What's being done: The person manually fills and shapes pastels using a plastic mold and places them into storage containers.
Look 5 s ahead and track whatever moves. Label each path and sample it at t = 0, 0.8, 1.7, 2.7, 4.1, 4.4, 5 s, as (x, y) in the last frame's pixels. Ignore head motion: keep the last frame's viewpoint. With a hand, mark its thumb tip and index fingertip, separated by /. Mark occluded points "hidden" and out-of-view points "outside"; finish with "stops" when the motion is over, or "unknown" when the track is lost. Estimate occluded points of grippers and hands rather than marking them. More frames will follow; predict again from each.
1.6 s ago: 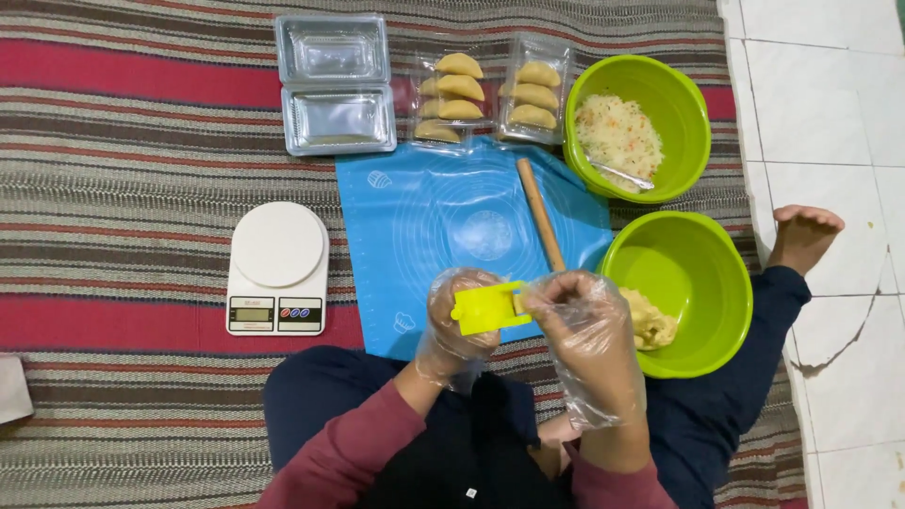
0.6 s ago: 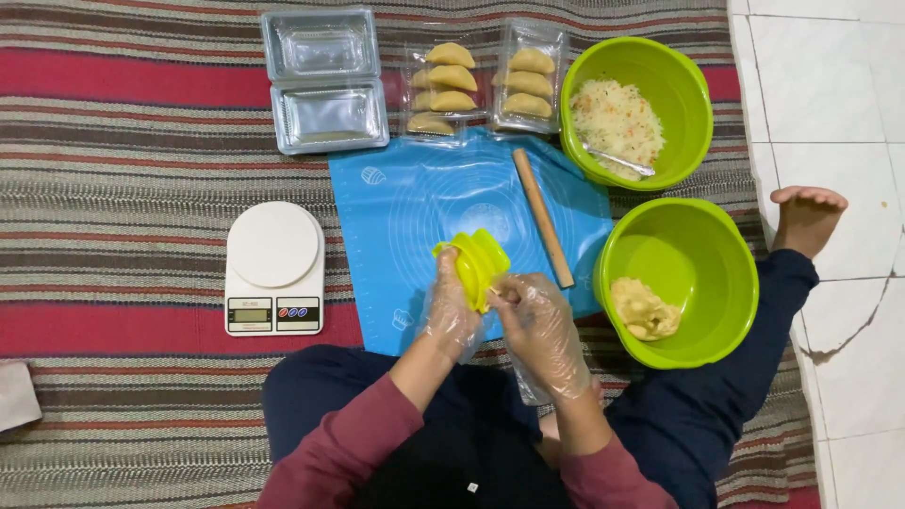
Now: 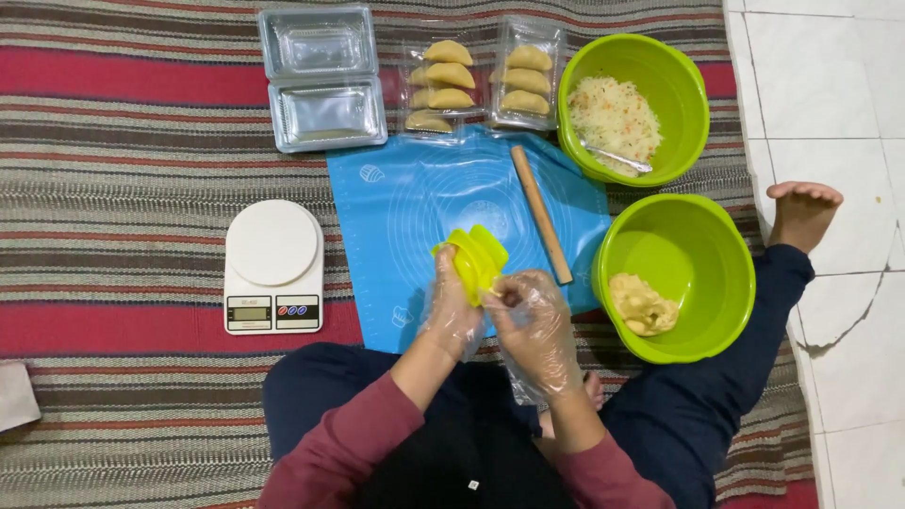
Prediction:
yellow-green plastic pastel mold: (474, 260) (469, 246) (436, 278) (533, 370) (583, 444) (556, 385) (526, 321)
left hand: (454, 238)/(477, 248) (442, 221)/(472, 231) (415, 259)/(440, 268) (540, 329)/(520, 331) (579, 413)/(559, 382) (546, 348)/(519, 315) (554, 315)/(533, 235)
right hand: (483, 294)/(495, 293) (482, 282)/(484, 275) (678, 317)/(685, 307) (668, 346)/(614, 339) (773, 462)/(655, 433) (631, 395)/(619, 402) (540, 316)/(546, 315)

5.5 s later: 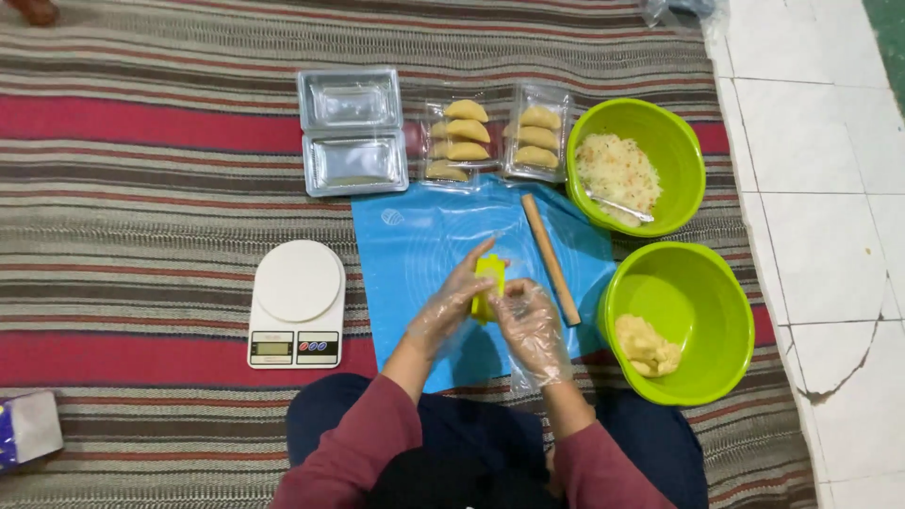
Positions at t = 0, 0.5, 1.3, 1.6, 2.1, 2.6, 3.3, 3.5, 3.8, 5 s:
yellow-green plastic pastel mold: (488, 286) (462, 270) (469, 277) (471, 277) (468, 274) (453, 284) (462, 275) (465, 277) (459, 276) (451, 282)
left hand: (496, 284)/(492, 237) (466, 264)/(459, 223) (473, 273)/(470, 229) (459, 261)/(469, 227) (438, 248)/(459, 233) (435, 263)/(437, 256) (448, 268)/(437, 258) (454, 259)/(441, 254) (463, 265)/(453, 267) (438, 269)/(432, 250)
right hand: (488, 297)/(499, 296) (464, 273)/(474, 272) (475, 278)/(483, 281) (489, 276)/(497, 277) (491, 273)/(501, 272) (450, 261)/(459, 254) (390, 186)/(394, 162) (457, 213)/(464, 216) (465, 275)/(462, 287) (462, 176)/(457, 189)

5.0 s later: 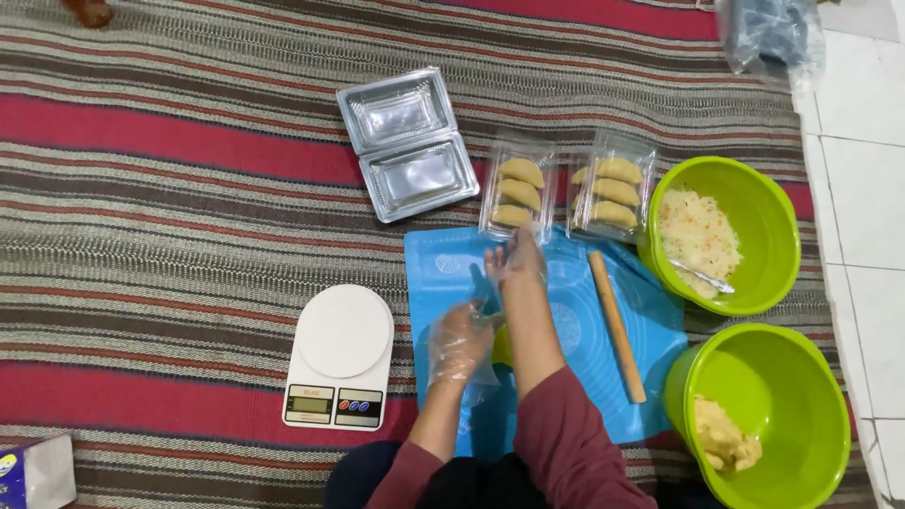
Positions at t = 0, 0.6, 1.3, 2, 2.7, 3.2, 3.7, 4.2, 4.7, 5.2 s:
stack of open clear clamshell containers: (407, 144) (407, 144) (407, 144) (407, 144) (411, 183) stops
single clear clamshell container: (518, 191) (532, 176) (550, 175) (506, 119) (496, 128) (505, 115) (496, 122) (480, 115) (488, 98) (545, 157)
left hand: (495, 328)/(487, 305) (503, 319)/(484, 306) (503, 319)/(488, 303) (496, 318)/(477, 303) (482, 325)/(470, 313) (501, 318)/(483, 297) (492, 317)/(483, 300) (493, 313)/(474, 302) stops
right hand: (523, 223)/(515, 235) (540, 212)/(522, 217) (565, 202)/(552, 220) (446, 169)/(475, 152) (450, 226)/(466, 205) (457, 145)/(453, 127) (460, 137)/(455, 132) (443, 140)/(462, 141) (523, 151)/(541, 148) (565, 186)/(570, 192)

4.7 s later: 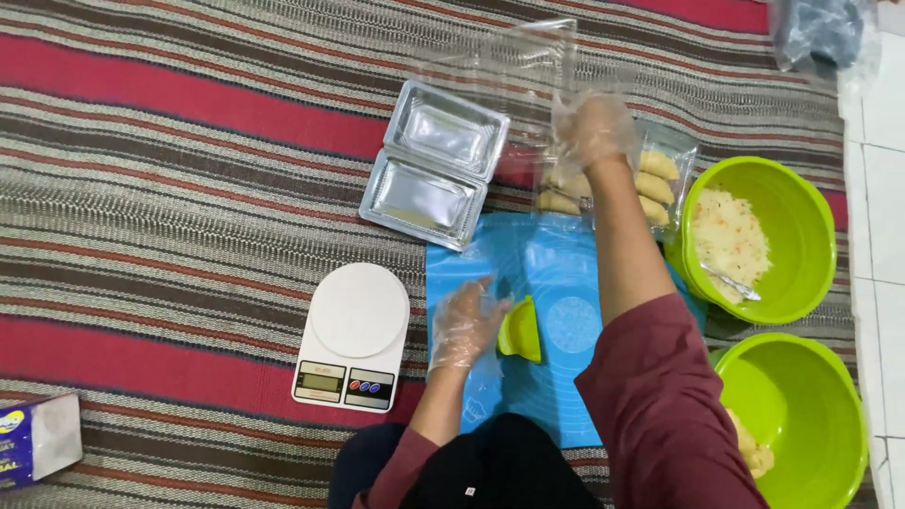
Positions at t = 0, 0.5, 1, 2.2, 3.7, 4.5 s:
single clear clamshell container: (523, 78) (580, 145) (575, 151) (566, 163) (550, 234) (550, 234)
left hand: (510, 305)/(493, 292) (510, 308)/(488, 291) (511, 306)/(491, 288) (485, 254)/(468, 249) (513, 302)/(490, 304) (475, 310)/(473, 308)
right hand: (554, 137)/(573, 136) (597, 177)/(601, 183) (610, 162)/(608, 170) (535, 207)/(558, 194) (521, 345)/(523, 333) (544, 331)/(536, 316)

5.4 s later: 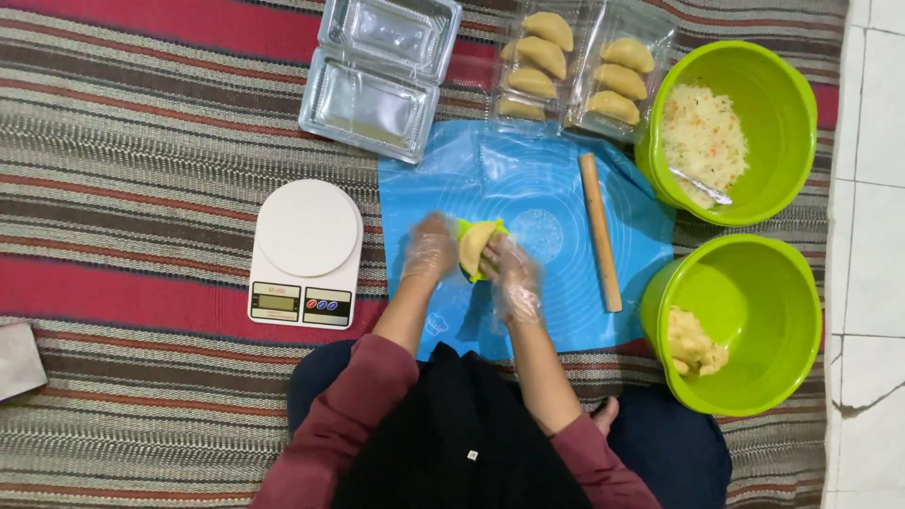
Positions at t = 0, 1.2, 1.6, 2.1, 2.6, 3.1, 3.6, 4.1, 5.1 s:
yellow-green plastic pastel mold: (479, 247) (505, 245) (502, 241) (485, 241) (463, 266) stops
half-moon pastel: (475, 245) (501, 248) (504, 246) (505, 260) (516, 264) (514, 194) (464, 148) (453, 168) (462, 162)
single clear clamshell container: (498, 127) (498, 127) (498, 127) (498, 127) (498, 127) (498, 127) (434, 131) (439, 131) (459, 138)
left hand: (451, 244)/(442, 226) (503, 243)/(487, 252) (506, 237)/(490, 238) (493, 224)/(473, 237) (473, 220)/(447, 224) (417, 183)/(424, 192) (414, 165)/(414, 177) (412, 169)/(420, 178) (414, 176)/(412, 170)
right hand: (499, 237)/(498, 234) (523, 239)/(513, 237) (524, 240)/(512, 234) (529, 242)/(516, 233) (540, 237)/(521, 225) (554, 160)/(524, 148) (450, 105)/(454, 112) (420, 147)/(429, 152) (505, 155)/(518, 137)

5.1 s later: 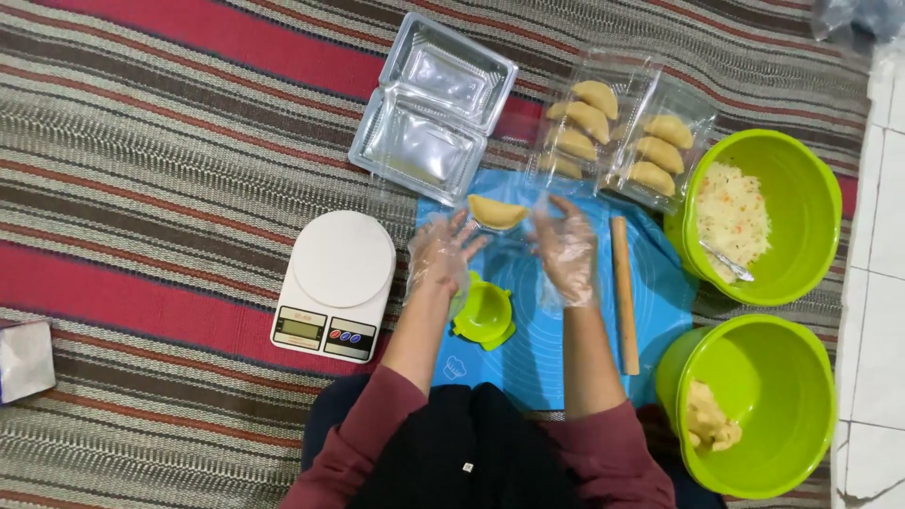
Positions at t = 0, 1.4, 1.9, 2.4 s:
half-moon pastel: (496, 213) (576, 127) (581, 134) (581, 134)
single clear clamshell container: (498, 191) (591, 105) stops
left hand: (446, 219)/(443, 212) (458, 201)/(453, 201) (440, 181)/(438, 173) (416, 189)/(414, 179)
right hand: (540, 213)/(553, 196) (579, 160)/(589, 162) (444, 189)/(445, 186) (483, 210)/(479, 207)

